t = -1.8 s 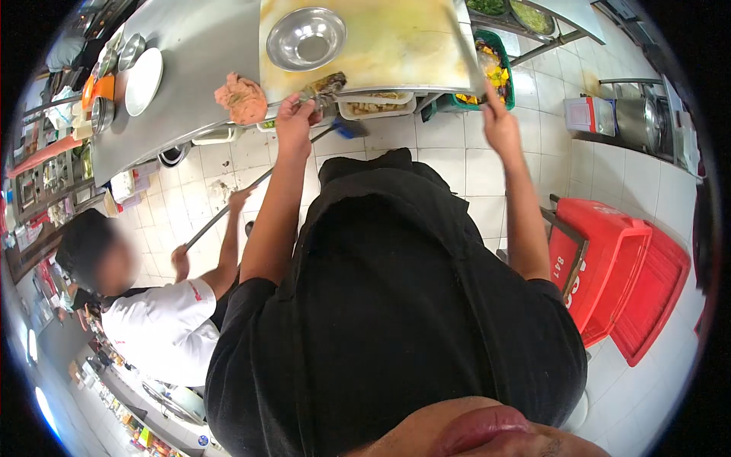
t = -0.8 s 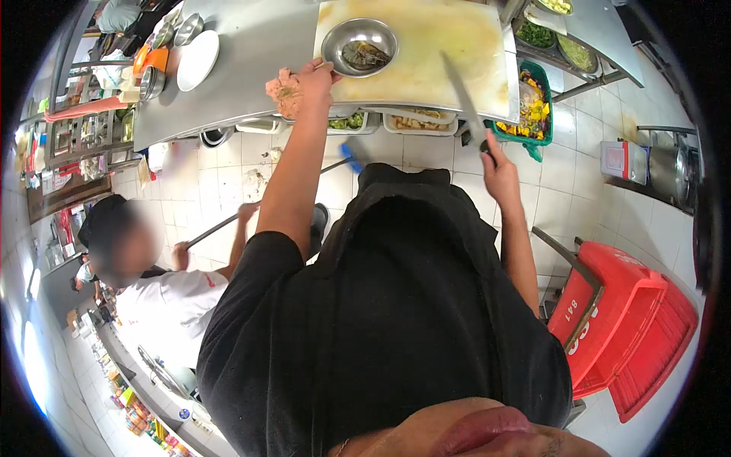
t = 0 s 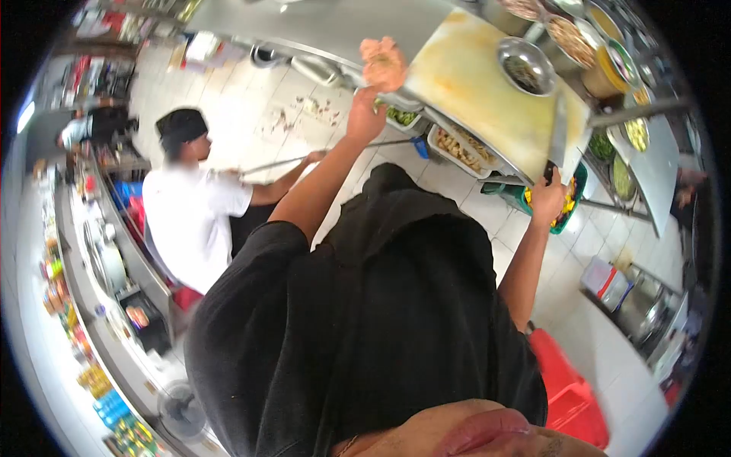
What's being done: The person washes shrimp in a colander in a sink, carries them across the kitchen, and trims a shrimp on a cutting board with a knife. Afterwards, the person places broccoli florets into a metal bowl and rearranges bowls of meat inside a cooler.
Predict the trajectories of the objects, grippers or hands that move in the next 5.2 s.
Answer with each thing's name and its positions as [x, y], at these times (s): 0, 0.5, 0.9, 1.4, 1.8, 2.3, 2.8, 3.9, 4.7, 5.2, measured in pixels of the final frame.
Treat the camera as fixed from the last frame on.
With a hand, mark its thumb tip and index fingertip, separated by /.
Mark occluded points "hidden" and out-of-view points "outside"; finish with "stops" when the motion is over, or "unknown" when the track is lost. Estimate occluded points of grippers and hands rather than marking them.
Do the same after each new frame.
orange cloth: [384, 63] [384, 63] [408, 63] [427, 70] [445, 57] [465, 51] [473, 54] [497, 60] stops
left hand: [383, 105]/[382, 89] [346, 198]/[343, 188] [340, 220]/[335, 215] [319, 185]/[317, 182] [323, 190]/[320, 188] [322, 171]/[319, 170] [321, 179]/[319, 178] [285, 163]/[285, 163] [278, 168]/[277, 169] [261, 140]/[262, 139]
right hand: [546, 177]/[557, 168] [413, 48]/[416, 28] [409, 48]/[419, 32] [427, 49]/[443, 36] [448, 43]/[461, 36] [468, 34]/[478, 31] [472, 38]/[485, 34] unknown

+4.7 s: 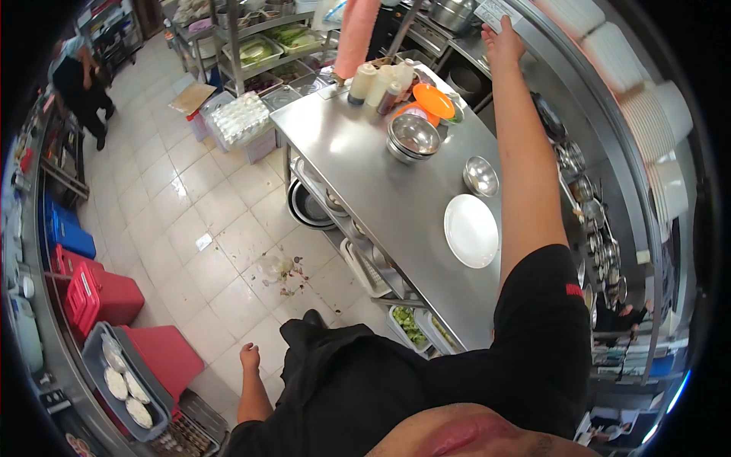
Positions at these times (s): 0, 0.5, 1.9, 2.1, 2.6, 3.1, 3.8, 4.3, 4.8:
shallow steel bowl: [413, 134] [413, 134] [413, 134] [413, 134] [391, 124] [371, 257] [343, 400] [321, 397] [331, 394]
left hand: [257, 346]/[253, 344] [250, 317]/[247, 312] [266, 366]/[260, 361] [268, 381]/[261, 376] [277, 408]/[270, 404] [285, 401]/[280, 396] [317, 405]/[312, 408] [307, 410]/[304, 413] [318, 407]/[315, 409]
right hand: [503, 18]/[500, 22] [599, 153]/[589, 152] [448, 173]/[447, 174] [410, 152]/[411, 146] [387, 129]/[385, 123] [381, 206]/[376, 197] [365, 409]/[362, 405] [382, 356]/[384, 347] [385, 320]/[389, 308]

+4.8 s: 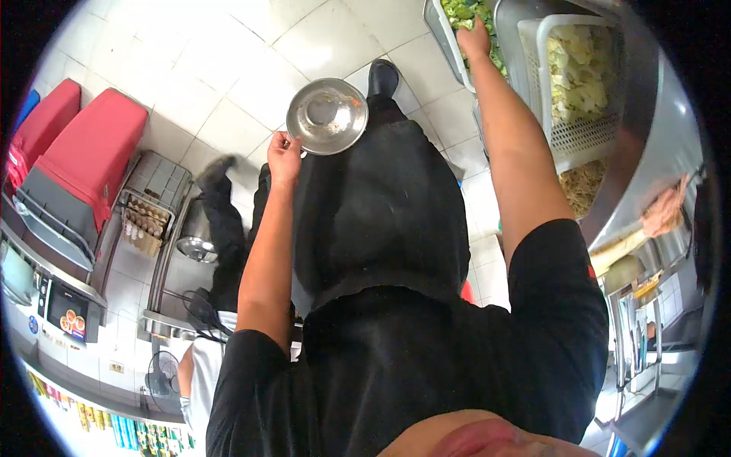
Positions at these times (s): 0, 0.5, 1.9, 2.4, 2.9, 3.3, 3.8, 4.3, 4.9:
shallow steel bowl: [327, 117] [345, 111] [365, 83] [379, 65] [383, 72] [379, 84] [378, 72] [381, 73] [392, 52]
broccoli florets: hidden hidden [362, 75] [367, 56] [375, 63] [371, 76] [367, 70] [382, 98] [368, 271]
large broccoli floret: hidden hidden [469, 36] [390, 68] [396, 74] [393, 86] [392, 75] [403, 84] [401, 128]
broccoli floret: hidden hidden hidden hidden hidden outside [414, 56] [391, 55] [420, 71]
left hand: [300, 137]/[293, 141] [316, 129]/[312, 133] [336, 97]/[333, 99] [348, 80]/[343, 84] [349, 87]/[343, 90] [347, 97]/[343, 102] [346, 91]/[340, 96] [338, 100]/[331, 107] [331, 122]/[319, 129]
right hand: [462, 22]/[476, 10] [457, 17]/[463, 10] [476, 36]/[481, 33] [416, 66]/[417, 63] [458, 46]/[461, 42] outside [425, 61]/[425, 51] [461, 108]/[464, 93] [519, 116]/[518, 90]

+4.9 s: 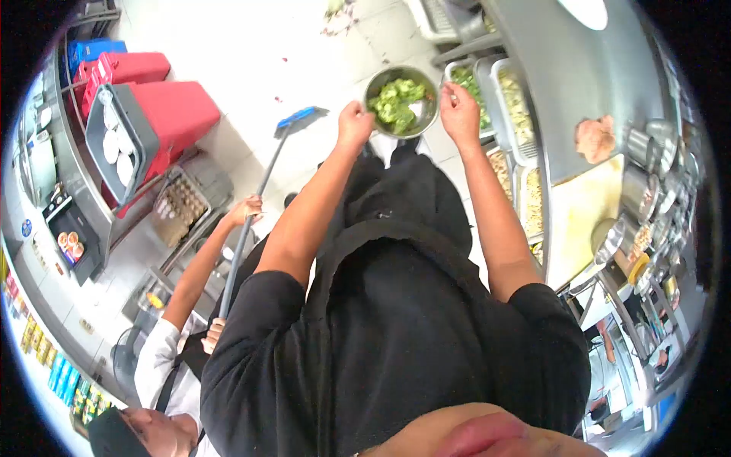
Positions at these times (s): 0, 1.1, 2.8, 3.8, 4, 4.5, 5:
shallow steel bowl: [401, 102] [507, 114] [593, 32] [593, 32] [593, 32] hidden hidden
broccoli florets: [387, 103] [521, 127] [637, 76] hidden hidden hidden hidden
large broccoli floret: [402, 118] [513, 139] hidden hidden hidden hidden hidden
broccoli floret: [409, 90] [532, 131] hidden hidden hidden hidden hidden
left hand: [371, 112]/[365, 115] [393, 109]/[392, 111] [364, 82]/[364, 79] [395, 77]/[385, 77] [423, 174]/[419, 172] [443, 264]/[442, 262] [429, 307]/[428, 305]
right hand: [445, 93]/[445, 87] [531, 161]/[526, 157] [521, 199]/[517, 195] [423, 288]/[426, 284] [391, 315]/[393, 312] [366, 339]/[367, 337] [340, 333]/[338, 329]

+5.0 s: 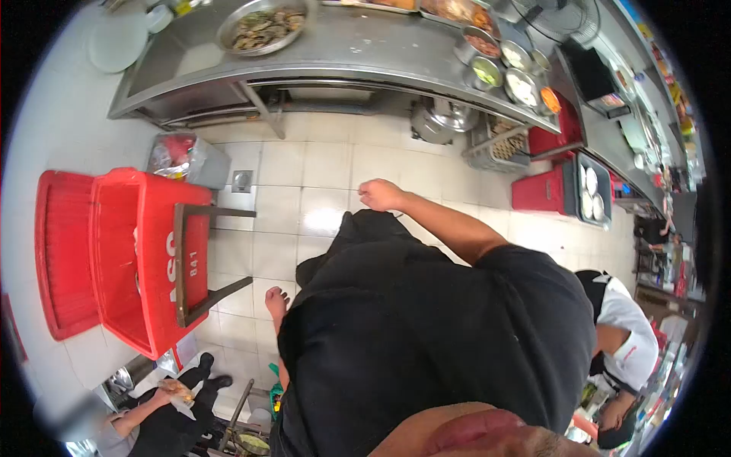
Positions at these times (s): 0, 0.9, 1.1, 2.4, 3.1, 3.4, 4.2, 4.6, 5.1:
left hand: [277, 290]/[278, 288] [237, 253]/[240, 255] [201, 227]/[197, 227] [158, 205]/[156, 207] [154, 222]/[154, 227] [153, 222]/[153, 228] [159, 232]/[162, 238] [159, 235]/[162, 241] [156, 245]/[156, 249]
right hand: [363, 198]/[362, 194] [250, 115]/[247, 113] [207, 97]/[205, 96] unknown

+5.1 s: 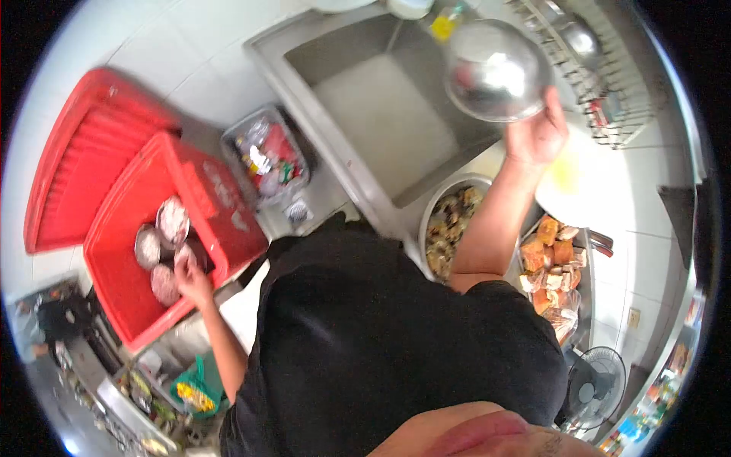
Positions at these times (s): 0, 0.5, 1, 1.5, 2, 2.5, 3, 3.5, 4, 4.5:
small steel bowl: [497, 71] [350, 143] [352, 182] [396, 218] [352, 223] [365, 257] [394, 279] [442, 266] [458, 275] [471, 275]
brown-handled knife: hidden hidden hidden [609, 201] [609, 201] [609, 201] [623, 208] [568, 323] [485, 323] [505, 354]
left hand: [192, 255]/[189, 254] [318, 168]/[308, 149] [345, 187]/[343, 156] [391, 209]/[394, 193] [354, 234]/[360, 216] [374, 271]/[374, 244] [394, 284]/[402, 264] [434, 269]/[438, 264] [432, 304]/[446, 293] [460, 294]/[463, 289]
right hand: [554, 90]/[541, 67] [379, 142]/[358, 129] [369, 185]/[373, 155] [403, 257]/[396, 231] [440, 260]/[440, 246] [601, 186]/[594, 187] [630, 204]/[624, 207] [557, 348]/[567, 336] [464, 347]/[473, 345] [491, 380]/[499, 370]

